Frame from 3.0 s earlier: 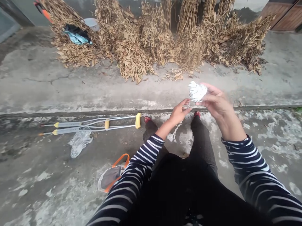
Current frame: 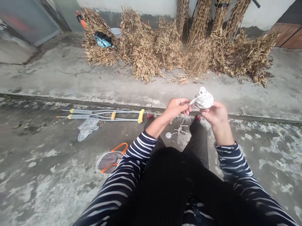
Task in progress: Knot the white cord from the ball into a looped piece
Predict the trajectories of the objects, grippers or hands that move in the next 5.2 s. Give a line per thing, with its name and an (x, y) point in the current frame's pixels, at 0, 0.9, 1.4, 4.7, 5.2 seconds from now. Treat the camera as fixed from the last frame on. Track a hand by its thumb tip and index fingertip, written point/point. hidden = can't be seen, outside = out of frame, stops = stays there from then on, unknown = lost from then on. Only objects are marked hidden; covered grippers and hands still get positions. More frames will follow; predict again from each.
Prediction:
ball of white cord: (204, 99) (188, 100) (184, 118) hidden hidden
left hand: (190, 107)/(193, 108) (179, 120)/(179, 122) (177, 117)/(176, 120) (163, 94)/(169, 101) (151, 102)/(153, 108)
right hand: (205, 104)/(200, 96) (189, 103)/(192, 96) (187, 121)/(181, 116) unknown

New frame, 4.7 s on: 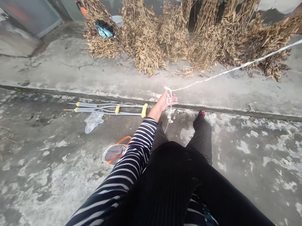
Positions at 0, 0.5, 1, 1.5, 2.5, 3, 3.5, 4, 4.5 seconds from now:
ball of white cord: hidden hidden (237, 79) (204, 115) hidden hidden hidden (198, 104) (205, 118)
left hand: (167, 88)/(174, 96) (154, 96)/(157, 103) (194, 97)/(195, 92) (199, 114)/(201, 115) (179, 115)/(179, 118) (184, 109)/(183, 111) (182, 111)/(184, 107) (195, 107)/(197, 105) (193, 116)/(193, 119)

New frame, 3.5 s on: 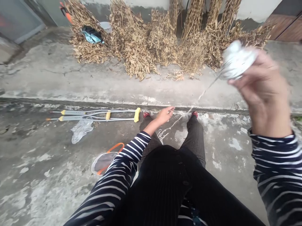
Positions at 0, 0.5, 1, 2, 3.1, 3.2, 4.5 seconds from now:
ball of white cord: hidden (187, 105) (195, 118) (189, 124) (184, 131) (185, 129) (205, 110)
left hand: (173, 112)/(175, 109) (185, 108)/(187, 106) (183, 117)/(184, 120) (181, 114)/(180, 117) (173, 119)/(171, 119) (174, 121)/(172, 120) (179, 121)/(181, 115)

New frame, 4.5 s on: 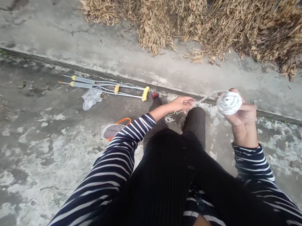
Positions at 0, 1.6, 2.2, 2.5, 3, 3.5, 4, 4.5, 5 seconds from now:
ball of white cord: (229, 103) (193, 121) (199, 124) (195, 123) (204, 116) (204, 118) (202, 118) (212, 109) (198, 111)
left hand: (192, 109)/(195, 103) (179, 112)/(180, 110) (186, 114)/(186, 115) (185, 111)/(181, 113) (185, 110)/(184, 112) (196, 113)/(197, 114) (191, 110)/(192, 113) (182, 108)/(186, 108) (193, 110)/(195, 110)
right hand: (231, 104)/(228, 94) (197, 122)/(191, 114) (201, 123)/(196, 119) (200, 124)/(192, 115) (207, 119)/(204, 110) (207, 120)/(205, 111) (204, 120)/(202, 111) (214, 114)/(215, 103) (201, 115)/(202, 105)

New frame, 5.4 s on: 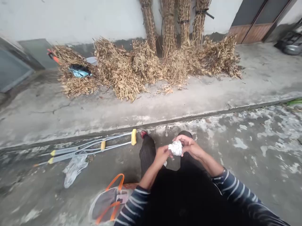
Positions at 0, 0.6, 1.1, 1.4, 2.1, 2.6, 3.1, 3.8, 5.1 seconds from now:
ball of white cord: (176, 148) (171, 134) (167, 119) (168, 117) (171, 128) (173, 136) (176, 130) (175, 126) (196, 80)
left hand: (171, 149)/(173, 148) (174, 134)/(174, 134) (172, 129)/(172, 130) (176, 147)/(173, 150) (161, 133)/(166, 137) (152, 120)/(157, 114) (158, 125)/(159, 127) (173, 126)/(175, 123) (166, 134)/(165, 136)
right hand: (180, 150)/(177, 139) (174, 136)/(171, 127) (169, 122)/(167, 110) (170, 121)/(167, 112) (174, 131)/(167, 125) (177, 139)/(170, 128) (177, 136)/(176, 126) (174, 134)/(175, 123) (193, 89)/(197, 80)

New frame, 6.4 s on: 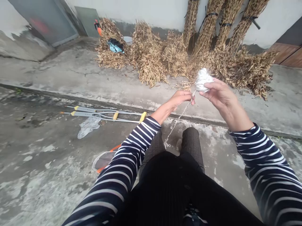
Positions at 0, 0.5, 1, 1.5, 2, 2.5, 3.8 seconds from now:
ball of white cord: (204, 80) outside (213, 69) (204, 96) (205, 107) (207, 113) (247, 106)
left hand: (195, 97)/(194, 99) (207, 43)/(208, 47) (183, 120)/(180, 121) (197, 99)/(197, 97) (190, 110)/(191, 110) (192, 114)/(189, 118) (171, 117)/(170, 118)
right hand: (202, 86)/(204, 79) outside (213, 72)/(216, 66) (206, 99)/(203, 92) (209, 112)/(203, 102) (211, 116)/(203, 107) (244, 113)/(243, 96)

